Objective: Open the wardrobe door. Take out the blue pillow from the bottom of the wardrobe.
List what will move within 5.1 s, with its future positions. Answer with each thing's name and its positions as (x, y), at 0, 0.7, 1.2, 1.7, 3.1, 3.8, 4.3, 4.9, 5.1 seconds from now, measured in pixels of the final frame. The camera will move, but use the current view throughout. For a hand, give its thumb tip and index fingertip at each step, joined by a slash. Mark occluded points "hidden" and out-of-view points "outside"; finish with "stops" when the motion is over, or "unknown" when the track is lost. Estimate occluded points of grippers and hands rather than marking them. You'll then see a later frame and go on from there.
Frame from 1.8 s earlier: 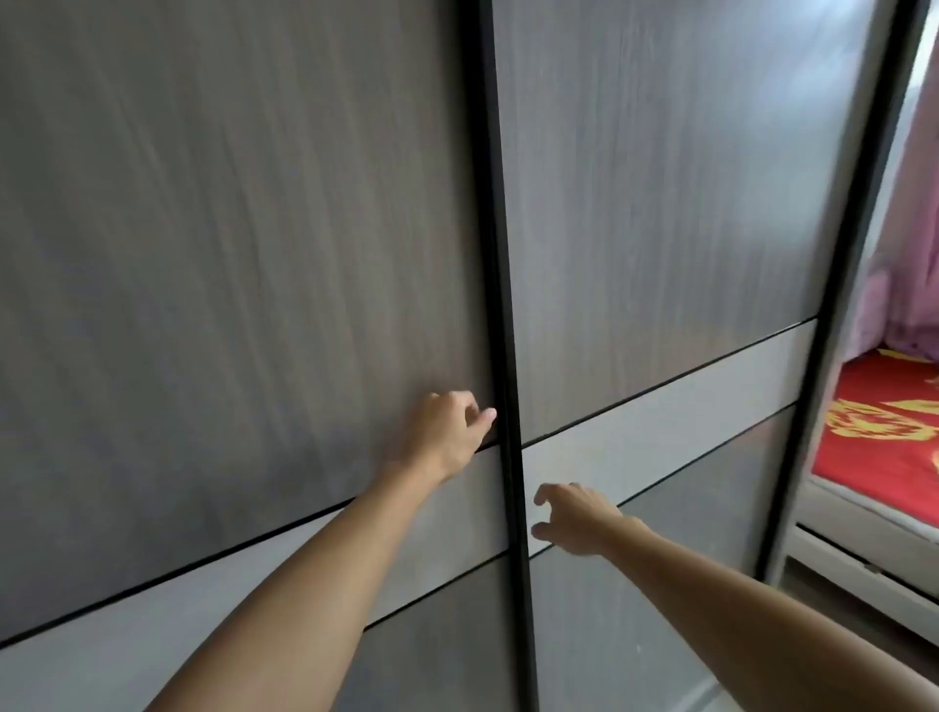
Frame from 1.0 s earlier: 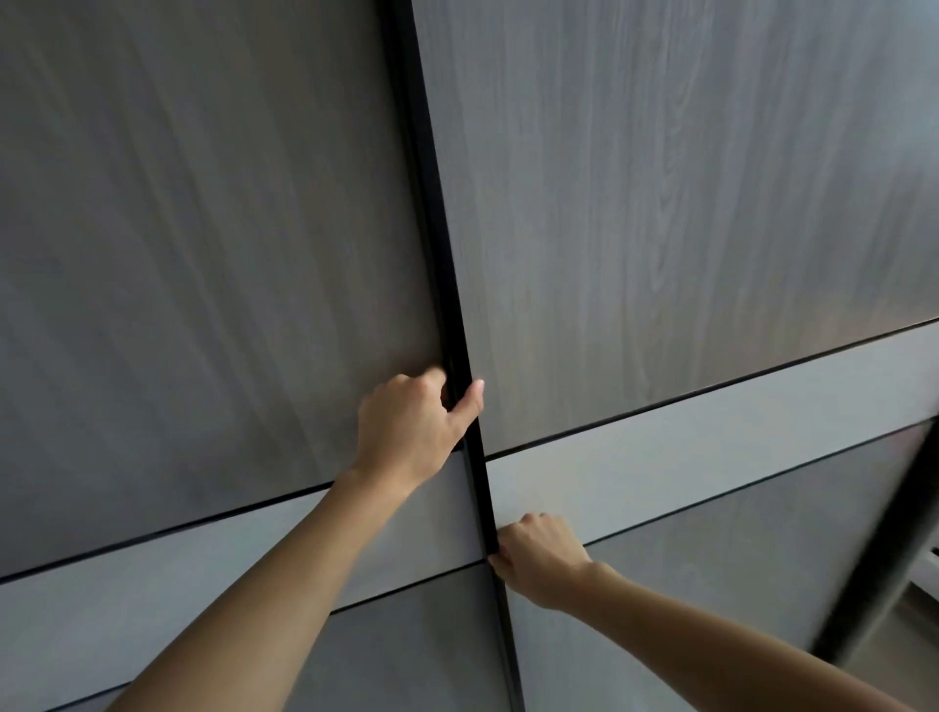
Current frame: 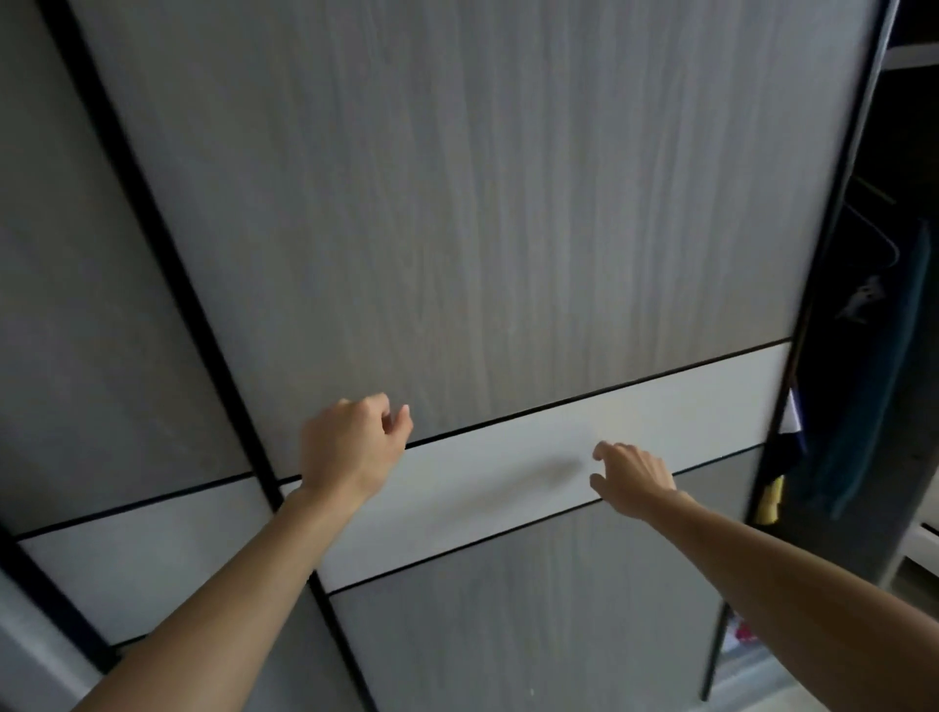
gray sliding wardrobe door: (521, 338) (477, 359) (428, 366) (484, 372) stops
blue pillow: hidden hidden hidden hidden (654, 515) (685, 542) (707, 581) (715, 601) (712, 602)
left hand: (402, 407)/(373, 438) (526, 405)/(509, 411) (515, 410)/(499, 411) (653, 453)/(638, 454) (667, 601)/(645, 599) (677, 616)/(675, 612) (640, 607)/(617, 601) (691, 625)/(671, 618) (680, 626)/(673, 628)
right hand: (597, 473)/(597, 453) (661, 433)/(674, 419) (640, 440)/(655, 439) (717, 503)/(709, 488) (735, 615)/(724, 591) (727, 565)/(720, 583) (727, 562)/(727, 571) (745, 619)/(742, 598) (734, 617)/(729, 595)

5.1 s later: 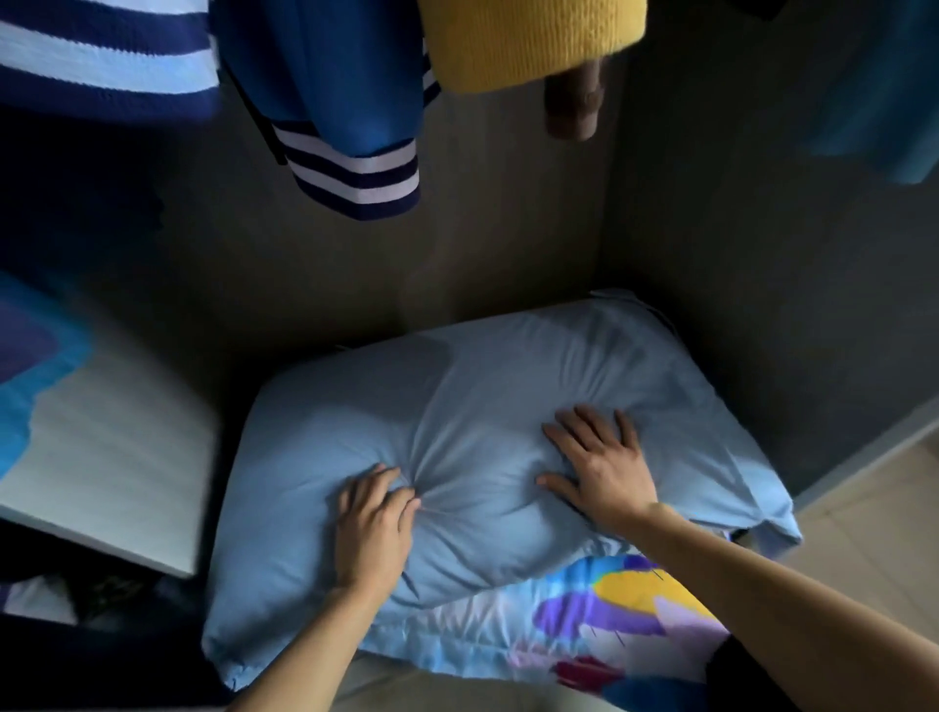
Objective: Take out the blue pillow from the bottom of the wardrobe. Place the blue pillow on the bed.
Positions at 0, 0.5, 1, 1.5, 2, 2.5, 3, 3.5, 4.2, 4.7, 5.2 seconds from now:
blue pillow: (484, 455) (477, 445) (605, 420) hidden hidden hidden hidden hidden outside outside outside
left hand: (415, 500)/(408, 501) (389, 429)/(387, 429) (374, 397)/(358, 392) unknown
right hand: (542, 480)/(553, 434) (544, 383)/(559, 390) (675, 357)/(711, 380) unknown

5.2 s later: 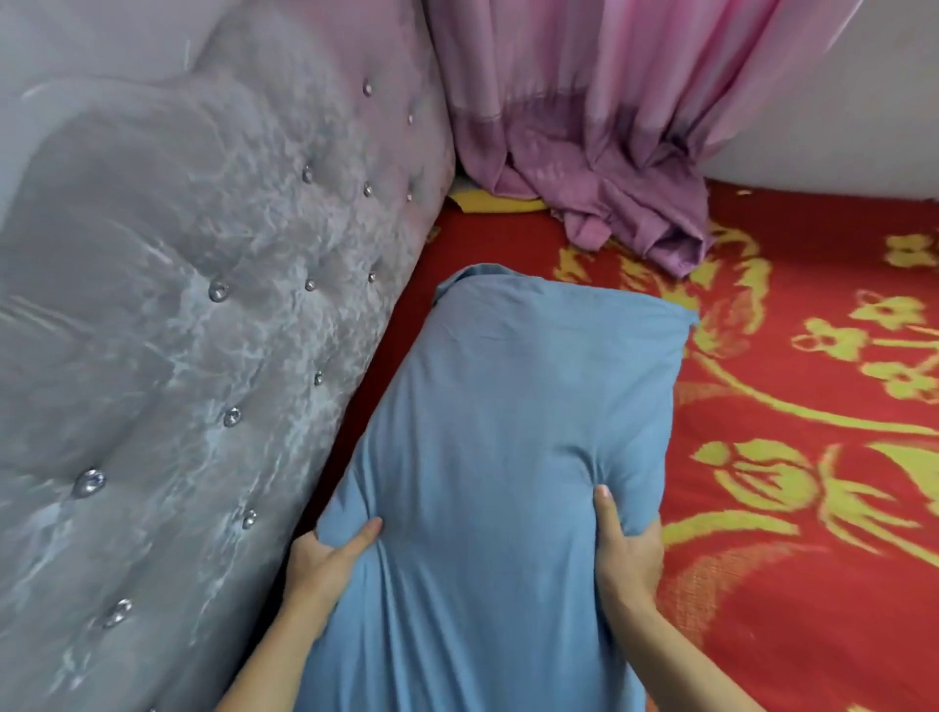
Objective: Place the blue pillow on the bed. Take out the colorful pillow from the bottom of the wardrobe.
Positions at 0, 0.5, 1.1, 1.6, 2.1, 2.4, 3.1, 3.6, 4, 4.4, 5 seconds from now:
blue pillow: (506, 484) (497, 329) (499, 325) (503, 315) stops
left hand: (382, 526)/(355, 524) (363, 298)/(325, 286) (396, 402)/(368, 379) (333, 694)/(326, 659) unknown
right hand: (600, 490)/(623, 497) (620, 254)/(647, 252) (525, 421)/(545, 379) (549, 621)/(555, 601) outside unknown

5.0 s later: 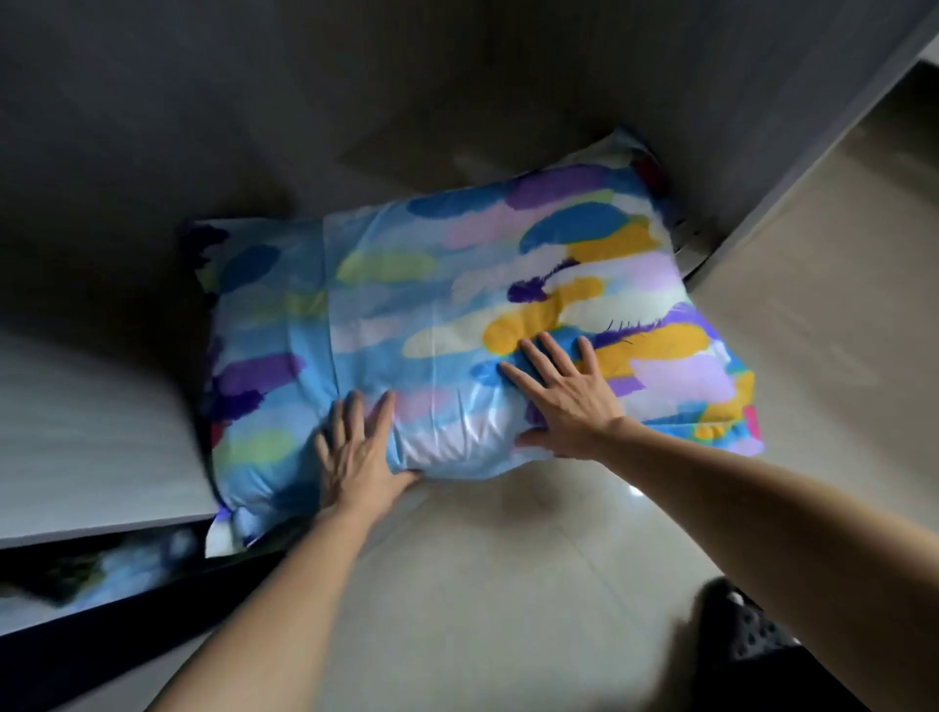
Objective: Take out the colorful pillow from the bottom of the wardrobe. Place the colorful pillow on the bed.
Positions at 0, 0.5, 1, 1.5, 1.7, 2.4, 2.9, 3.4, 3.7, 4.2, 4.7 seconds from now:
colorful patterned pillow: (462, 330) (486, 358) outside hidden hidden hidden hidden hidden hidden outside outside
left hand: (416, 472)/(386, 396) (400, 468)/(402, 430) unknown
right hand: (519, 443)/(508, 361) (573, 412)/(578, 397) unknown

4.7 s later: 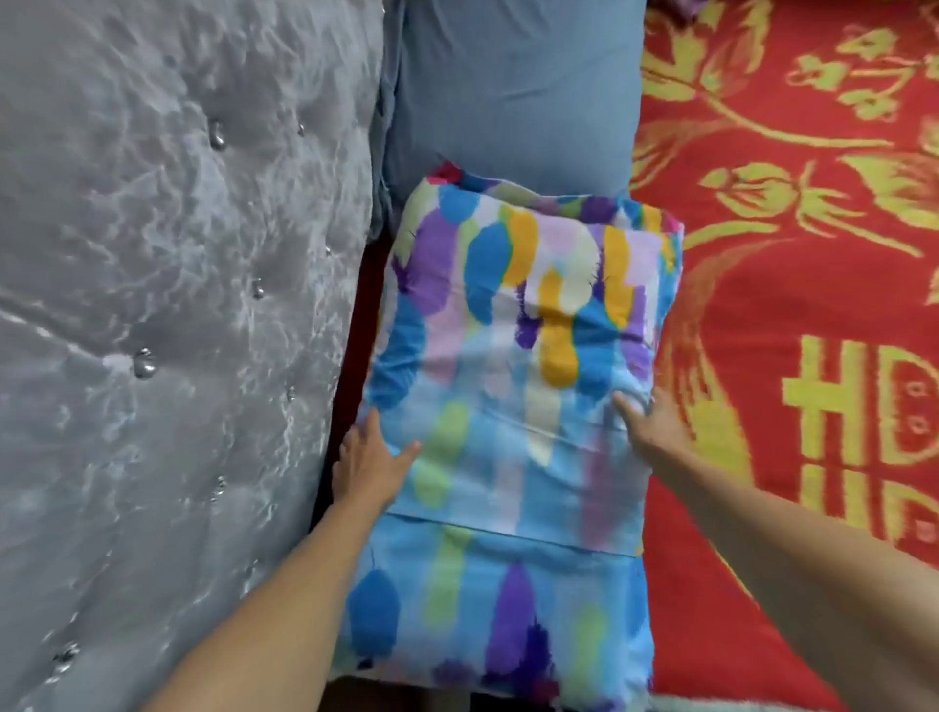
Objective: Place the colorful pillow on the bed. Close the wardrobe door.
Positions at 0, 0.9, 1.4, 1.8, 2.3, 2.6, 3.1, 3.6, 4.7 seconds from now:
colorful patterned pillow: (506, 433) (483, 414) (488, 401) (474, 422) stops
left hand: (416, 445)/(369, 412) (382, 400)/(336, 393) (414, 417)/(387, 376) (408, 454)/(390, 407) (458, 677)/(438, 661) outside outside unknown
right hand: (613, 399)/(626, 407) (573, 381)/(594, 392) (536, 378)/(556, 337) (557, 419)/(570, 377) (608, 559)/(606, 528) outside outside unknown

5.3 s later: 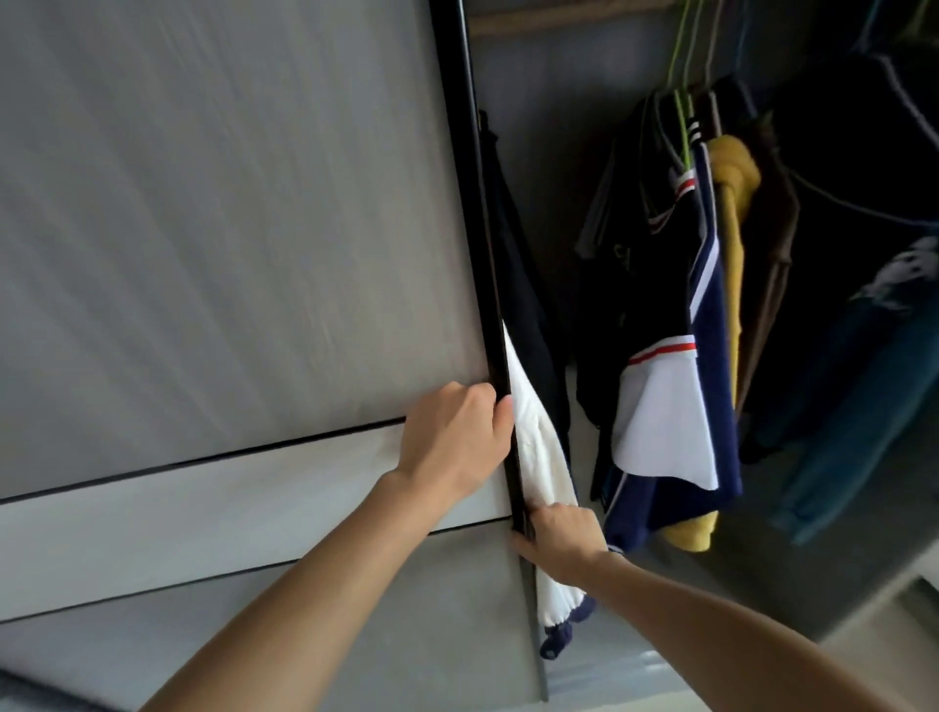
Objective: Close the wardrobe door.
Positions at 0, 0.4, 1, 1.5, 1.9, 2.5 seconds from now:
gray sliding wardrobe door: (257, 360) (478, 327) (884, 247) outside outside outside
left hand: (508, 390)/(479, 427) (679, 370)/(649, 389) outside/(916, 344) outside outside outside
right hand: (512, 530)/(530, 518) (650, 513)/(663, 503) outside outside outside outside

